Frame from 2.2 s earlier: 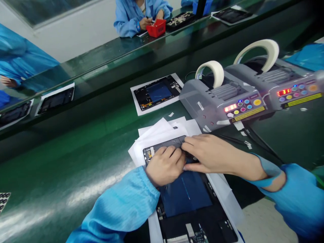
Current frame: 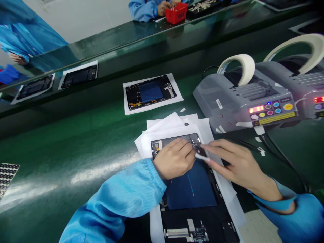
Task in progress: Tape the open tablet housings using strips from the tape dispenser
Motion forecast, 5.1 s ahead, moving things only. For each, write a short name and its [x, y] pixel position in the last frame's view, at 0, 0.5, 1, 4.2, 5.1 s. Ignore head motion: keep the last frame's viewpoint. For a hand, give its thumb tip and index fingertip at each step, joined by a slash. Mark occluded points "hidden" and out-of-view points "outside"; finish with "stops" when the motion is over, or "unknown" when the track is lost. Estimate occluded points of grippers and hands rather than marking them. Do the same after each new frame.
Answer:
open tablet housing on white sheet: [190, 190] [190, 190] [188, 187] [79, 174] [79, 174]
white tape strip: [201, 157] [196, 145] hidden hidden hidden
left hand: [196, 157]/[194, 151] [196, 157]/[194, 150] [172, 151]/[172, 144] unknown
right hand: [206, 157]/[199, 147] [203, 151]/[198, 147] [200, 164]/[195, 149] [249, 154]/[241, 145] [254, 161]/[244, 153]

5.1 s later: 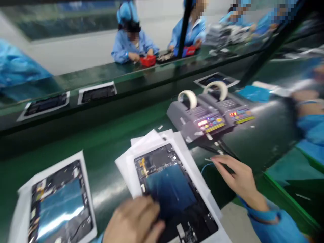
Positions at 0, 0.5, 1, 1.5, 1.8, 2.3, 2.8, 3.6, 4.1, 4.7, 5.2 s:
white tape strip: [208, 160] [158, 174] [144, 159] [144, 159] [144, 159] hidden hidden [145, 161] stops
right hand: [216, 162]/[209, 157] [164, 176]/[154, 171] [149, 160]/[146, 158] [150, 162]/[147, 159] [150, 163]/[147, 161] [153, 166]/[150, 164] [211, 154]/[206, 150] [200, 179]/[188, 172] [163, 185]/[156, 168] [160, 184]/[154, 167] [161, 186]/[153, 170]

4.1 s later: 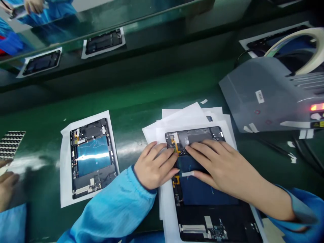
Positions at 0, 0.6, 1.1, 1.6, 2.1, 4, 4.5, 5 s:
white tape strip: [188, 174] [187, 172] [187, 175] [188, 168] [179, 153] [181, 152] hidden hidden
left hand: [178, 170]/[177, 157] [178, 168]/[180, 153] [176, 169]/[181, 155] [178, 169]/[183, 154] [182, 173]/[185, 153] [179, 171]/[183, 155] [171, 161]/[184, 151] [171, 160]/[184, 150]
right hand: [192, 168]/[187, 148] [190, 168]/[185, 147] [190, 169]/[183, 150] [194, 164]/[186, 150] [197, 160]/[183, 156] [200, 154]/[185, 153] unknown

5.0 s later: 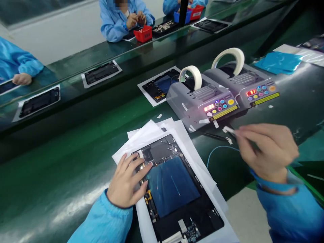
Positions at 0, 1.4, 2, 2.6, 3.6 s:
white tape strip: hidden [180, 170] [178, 163] [179, 167] [179, 168]
left hand: [142, 179]/[151, 166] [174, 152]/[176, 154] [173, 153]/[176, 155] [172, 155]/[172, 153] [171, 160]/[172, 151]

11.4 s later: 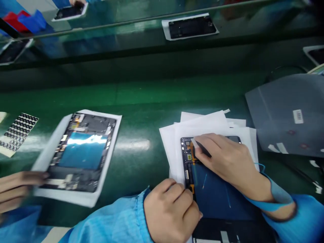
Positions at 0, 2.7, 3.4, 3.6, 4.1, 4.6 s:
white tape strip: hidden [259, 189] [197, 178] [197, 178] [208, 170] [195, 158]
left hand: [202, 208]/[193, 205] [183, 152]/[195, 146] [189, 179]/[194, 161] [192, 183]/[196, 158] [192, 168]/[197, 155] [196, 172]/[200, 157]
right hand: [202, 145]/[197, 142] [262, 201]/[252, 184] [201, 173]/[197, 150] [200, 173]/[197, 149] [213, 169]/[202, 156] [214, 162]/[195, 160]

